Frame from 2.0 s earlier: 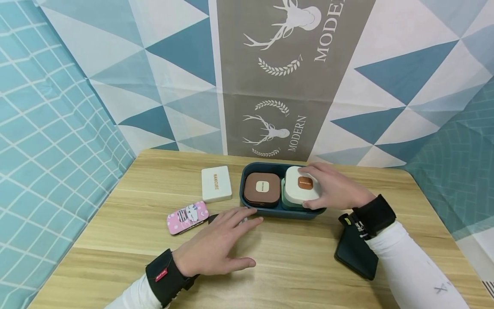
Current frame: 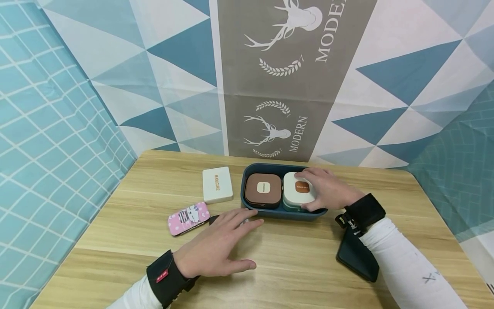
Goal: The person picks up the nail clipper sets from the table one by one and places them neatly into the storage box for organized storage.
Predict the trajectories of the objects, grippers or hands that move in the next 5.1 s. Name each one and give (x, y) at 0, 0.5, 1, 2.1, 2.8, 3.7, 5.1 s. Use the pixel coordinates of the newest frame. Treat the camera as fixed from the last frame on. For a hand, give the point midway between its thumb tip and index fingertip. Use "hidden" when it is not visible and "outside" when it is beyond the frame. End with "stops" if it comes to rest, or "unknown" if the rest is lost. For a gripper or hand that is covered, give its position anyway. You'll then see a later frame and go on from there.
right hand: (295, 192) (295, 192) (296, 193) (299, 191) (303, 201) (305, 228) (298, 246)

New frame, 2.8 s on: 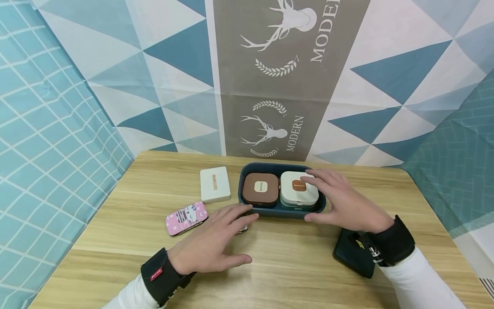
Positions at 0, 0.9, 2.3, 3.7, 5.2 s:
right hand: (300, 199) (302, 226) (295, 244) stops

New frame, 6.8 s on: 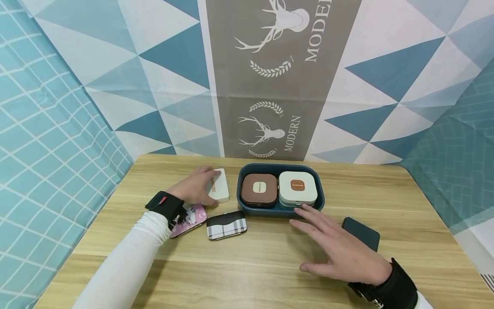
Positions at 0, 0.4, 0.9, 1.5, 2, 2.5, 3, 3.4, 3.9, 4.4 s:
white rectangular manicure case: (218, 185) (218, 185) (218, 183) (219, 176) (225, 174) (236, 172) (253, 176) (261, 181) (264, 183) (265, 185)
left hand: (214, 189) (214, 188) (214, 186) (216, 180) (223, 176) (234, 175) (251, 179) (260, 184) (262, 187) (264, 189)

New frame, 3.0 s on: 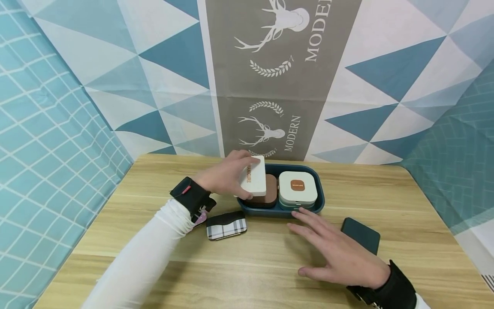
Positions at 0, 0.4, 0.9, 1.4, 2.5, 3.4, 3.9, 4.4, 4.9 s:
white rectangular manicure case: (252, 176) (260, 181) (264, 183) (264, 185) (263, 186) (262, 186) (261, 187) stops
left hand: (251, 179) (260, 184) (262, 187) (264, 189) (262, 190) (260, 189) (260, 188) (255, 180) (247, 187)

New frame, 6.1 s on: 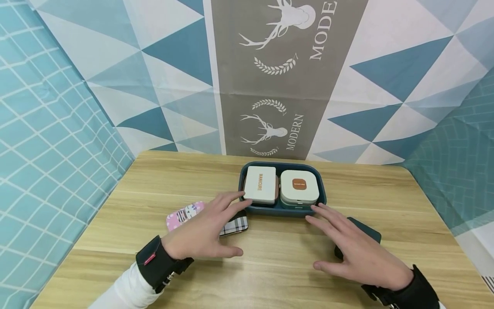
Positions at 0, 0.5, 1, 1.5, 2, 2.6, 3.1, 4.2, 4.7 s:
dark green rectangular case: (365, 232) (365, 232) (365, 232) (365, 232) (365, 232) (352, 245) (353, 240) (333, 205) (317, 188)
left hand: (243, 229) (248, 244) (251, 246) unknown
right hand: (308, 243) (320, 236) (330, 232) (340, 238) (344, 246) (343, 246) (345, 241) (325, 205) (310, 190)

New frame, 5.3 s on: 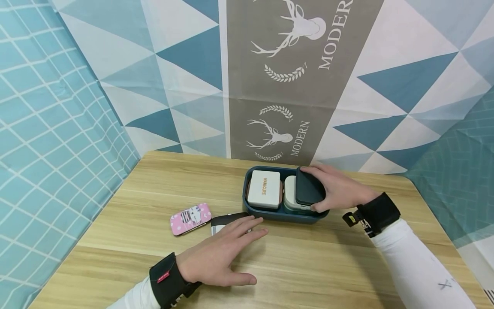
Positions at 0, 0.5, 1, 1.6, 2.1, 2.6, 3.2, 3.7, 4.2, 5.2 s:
right hand: (303, 188) (298, 189) (298, 188) (297, 189) (297, 190) (299, 191) (307, 200) (312, 212) (316, 226) (314, 251)

